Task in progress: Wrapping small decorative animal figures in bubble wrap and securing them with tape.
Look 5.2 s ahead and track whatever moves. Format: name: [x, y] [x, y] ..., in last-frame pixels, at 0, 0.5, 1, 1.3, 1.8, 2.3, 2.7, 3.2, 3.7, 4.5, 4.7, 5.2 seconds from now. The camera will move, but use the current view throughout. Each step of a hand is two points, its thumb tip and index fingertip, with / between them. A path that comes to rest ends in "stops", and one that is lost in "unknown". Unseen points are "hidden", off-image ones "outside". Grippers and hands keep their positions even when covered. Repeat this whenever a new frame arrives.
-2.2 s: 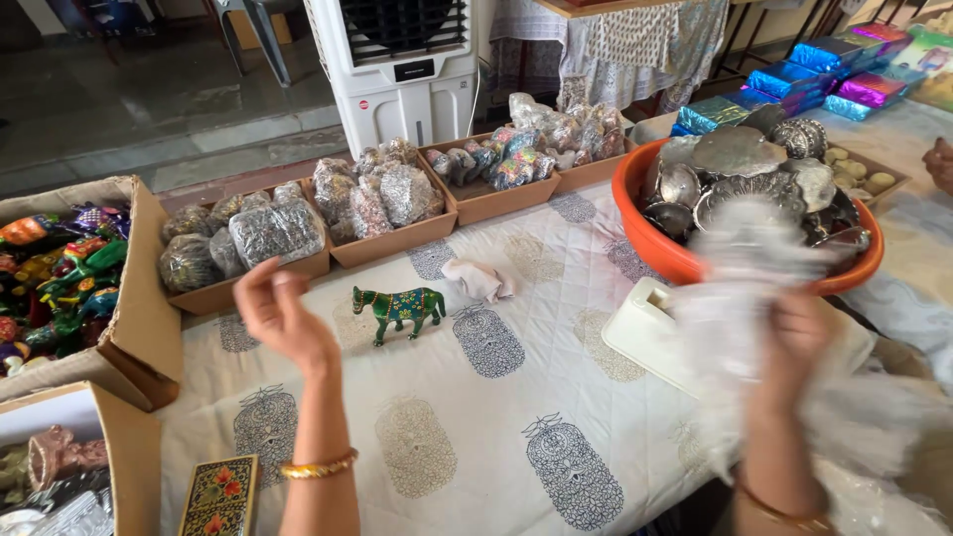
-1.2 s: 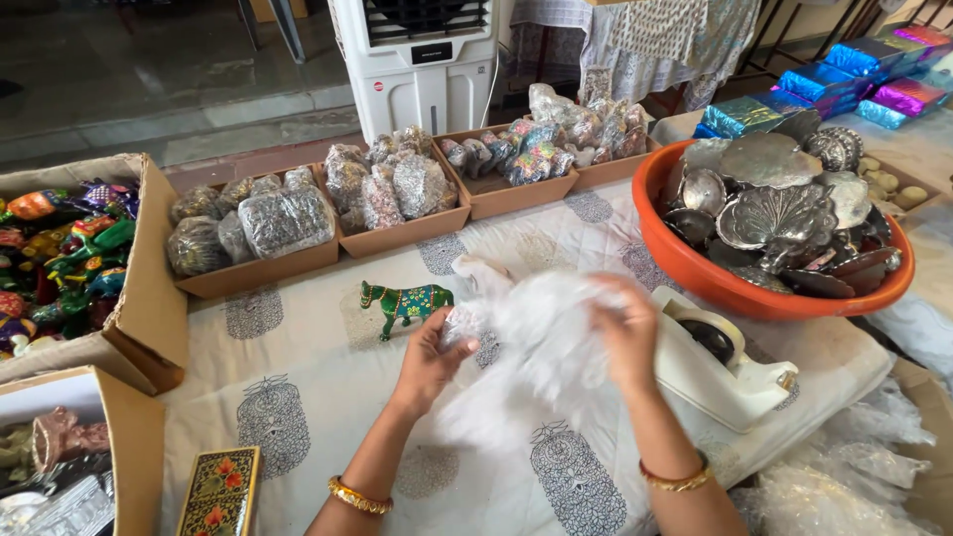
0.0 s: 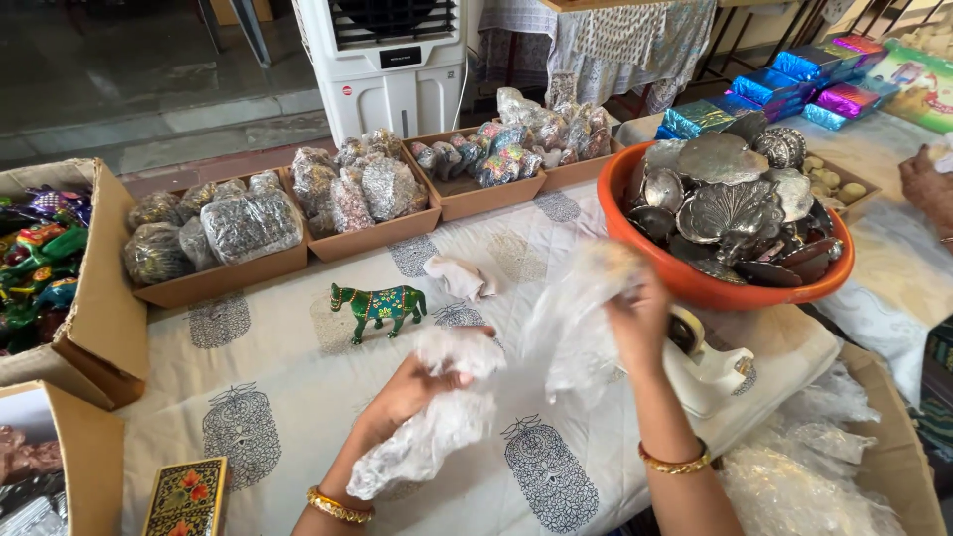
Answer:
clear bubble wrap sheet: [435, 409] [427, 393] [413, 376] [419, 391] [418, 394] [436, 379] [444, 404] [486, 415] [484, 377] [483, 369] [472, 359] [465, 354]
crumpled bubble wrap piece: [581, 325] [552, 379] [551, 378] [557, 380] [567, 322] [521, 419] [530, 425] [586, 344] [572, 473] [555, 485] [542, 478] [813, 430]
left hand: [474, 388]/[481, 344] [444, 395]/[468, 353] [428, 359]/[425, 323] [438, 381]/[445, 354] [437, 362]/[440, 328] [423, 342]/[428, 327] [457, 374]/[458, 331] [497, 392]/[491, 366] [460, 392]/[475, 336] [472, 375]/[475, 324] [456, 365]/[453, 317] [444, 359]/[443, 317]
right hand: [606, 294]/[620, 249] [524, 335]/[526, 282] [529, 332]/[527, 294] [537, 317]/[536, 313] [560, 295]/[562, 282] [511, 371]/[505, 351] [510, 366]/[485, 324] [611, 319]/[627, 303] [566, 445]/[544, 414] [534, 435]/[508, 395] [535, 444]/[503, 417] [816, 423]/[842, 408]

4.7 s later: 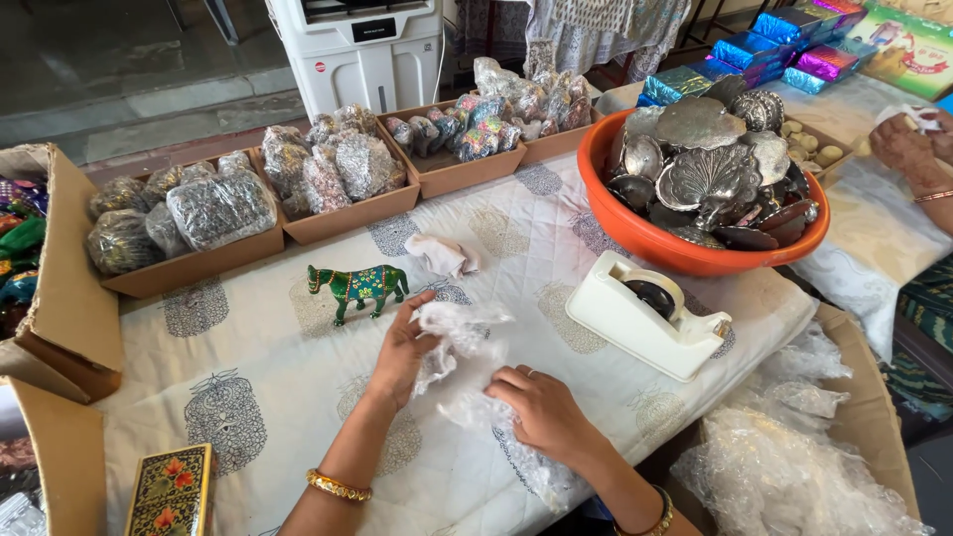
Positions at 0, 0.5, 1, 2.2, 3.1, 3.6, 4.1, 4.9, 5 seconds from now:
clear bubble wrap sheet: [454, 335] [448, 330] [448, 333] [467, 333] [426, 328] [426, 367] [392, 354] [387, 389] [385, 391]
crumpled bubble wrap piece: [524, 447] [783, 390] [744, 446] [754, 440] hidden hidden hidden hidden hidden
left hand: [439, 342]/[434, 294] [427, 336]/[424, 295] [429, 336]/[426, 299] [446, 339]/[427, 288] [400, 350]/[406, 336] [400, 355]/[411, 340] [335, 383]/[338, 389] [374, 507]/[379, 390] [377, 515]/[376, 395]
right hand: [518, 416]/[486, 391] [787, 383]/[811, 368] [721, 433]/[722, 389] [548, 411]/[528, 381] [465, 298]/[448, 299] [433, 339]/[420, 330] [446, 362]/[413, 331] [425, 374]/[406, 359] [422, 402]/[391, 367]

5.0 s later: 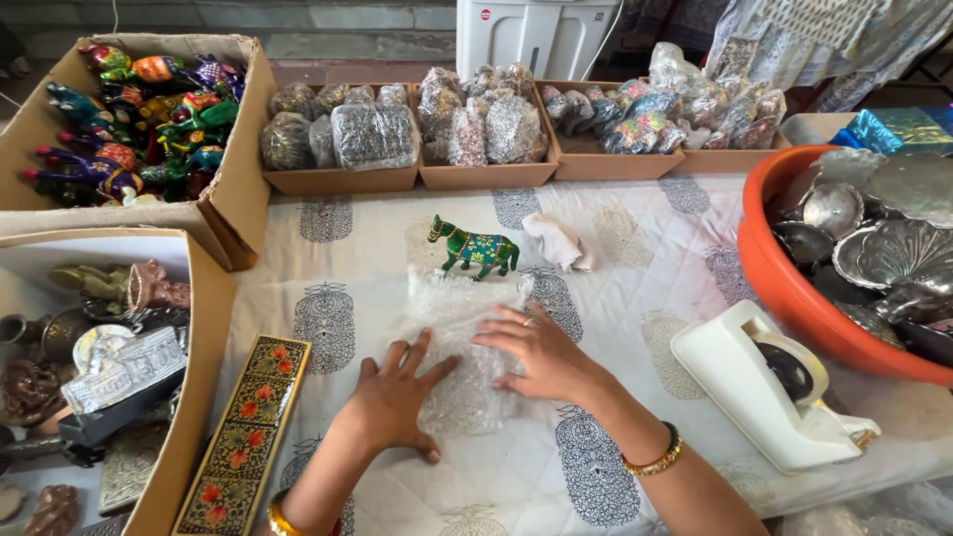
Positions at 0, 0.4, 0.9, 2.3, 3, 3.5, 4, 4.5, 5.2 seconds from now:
clear bubble wrap sheet: [465, 357] [452, 354] [463, 358] [447, 356] [447, 352] [436, 366] [440, 346] [421, 358] [427, 355]
left hand: [426, 467]/[455, 358] [449, 454]/[455, 368] [446, 411]/[446, 311] [442, 429]/[442, 311] [445, 423]/[445, 316] [406, 433]/[429, 329] [391, 423]/[428, 335] [379, 464]/[379, 463] [415, 451]/[409, 334]
right hand: [496, 381]/[478, 338] [492, 359]/[479, 337] [495, 394]/[487, 313] [461, 421]/[443, 332] [466, 417]/[445, 333] [458, 420]/[443, 334] [433, 440]/[408, 381] [427, 433]/[413, 373] [428, 404]/[417, 389]

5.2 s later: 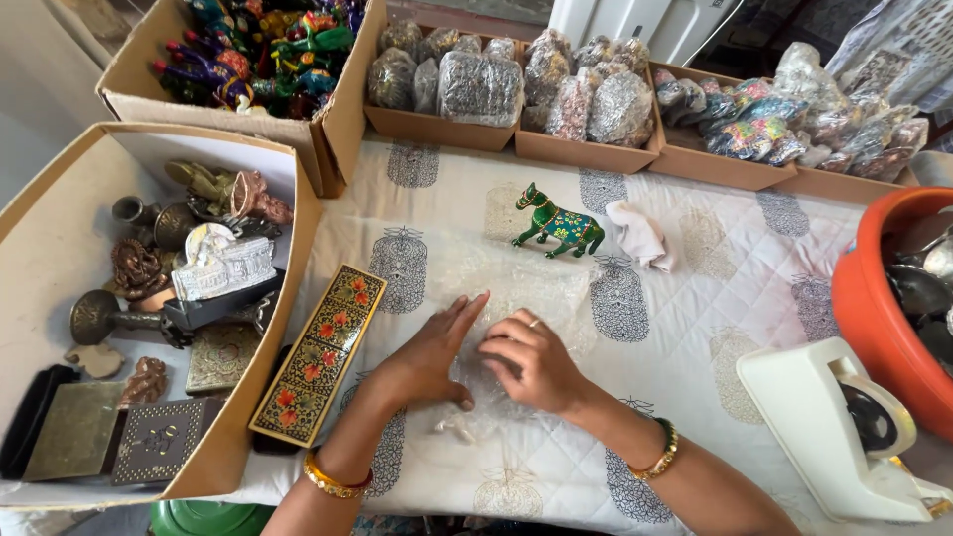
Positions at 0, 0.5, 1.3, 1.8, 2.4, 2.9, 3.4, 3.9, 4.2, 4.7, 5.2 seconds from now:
left hand: [469, 410]/[485, 296] [465, 413]/[481, 297] [450, 372]/[471, 290] [454, 398]/[473, 349] [451, 393]/[471, 342] [451, 396]/[471, 344] [451, 395]/[474, 342] [453, 401]/[473, 345] [454, 403]/[476, 344] [478, 359]/[482, 342] [528, 385]/[529, 321]
right hand: [490, 368]/[483, 351] [486, 339]/[491, 331] [493, 355]/[486, 343] [482, 399]/[471, 387] [490, 422]/[491, 421] [474, 450]/[483, 443] [489, 411]/[477, 409] [481, 431]/[487, 428] [532, 453]/[528, 451] [537, 447]/[555, 436] [534, 436]/[549, 441]

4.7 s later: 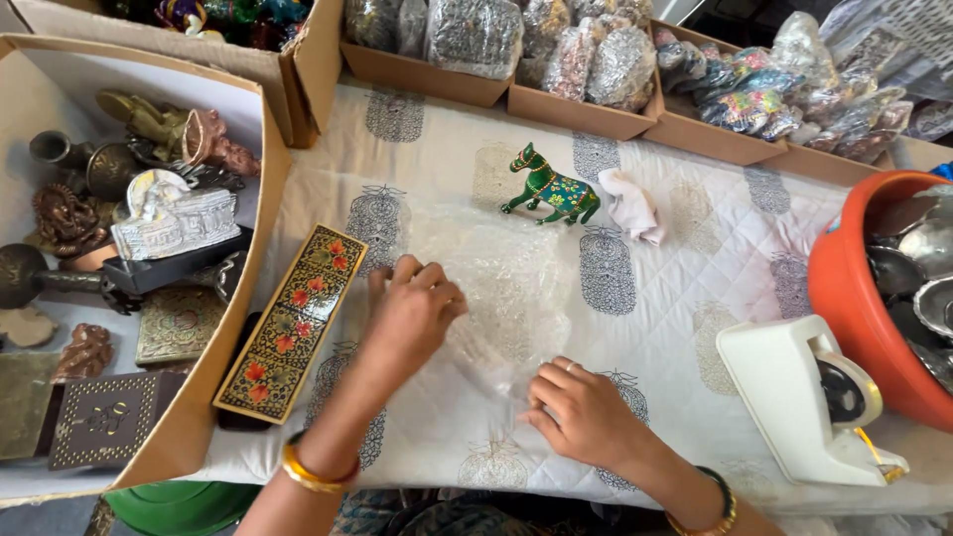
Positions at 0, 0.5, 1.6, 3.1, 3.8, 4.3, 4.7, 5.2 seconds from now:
clear bubble wrap sheet: [494, 301] [497, 290] [493, 298] [503, 301] [500, 308] [507, 310] [512, 301] [507, 281]
left hand: [464, 326]/[467, 309] [513, 354]/[515, 288] [507, 365]/[518, 298] [527, 272]/[533, 241] [517, 269]/[510, 218] [528, 265]/[527, 242] [519, 255]/[512, 256] [542, 282]/[548, 276]
right hand: [524, 417]/[542, 406] [518, 405]/[533, 410] [483, 432]/[502, 430] [531, 263]/[545, 235] [535, 279]/[523, 253] [541, 264]/[550, 259] [567, 285]/[557, 282] [577, 285]/[565, 279]

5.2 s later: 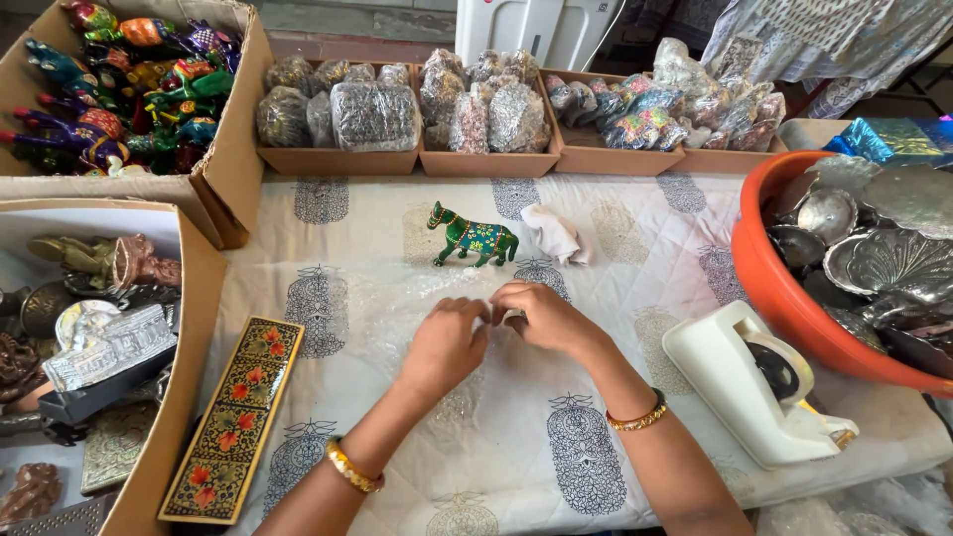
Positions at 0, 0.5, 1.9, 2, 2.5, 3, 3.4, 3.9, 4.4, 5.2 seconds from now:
left hand: [477, 328]/[482, 322] [491, 361]/[502, 315] [489, 364]/[505, 314] [489, 364]/[506, 314] [488, 365]/[504, 313] [488, 371]/[496, 324] [488, 371]/[502, 316] [488, 371]/[493, 325] [488, 370]/[507, 308] [477, 337]/[484, 308]
right hand: [512, 323]/[498, 321] [517, 330]/[511, 328] [516, 348]/[516, 340] [517, 346]/[513, 341] [507, 345]/[511, 342] [505, 343]/[503, 337] [507, 359]/[505, 355] [498, 344]/[504, 341] [517, 368]/[519, 358] [480, 311]/[475, 306]

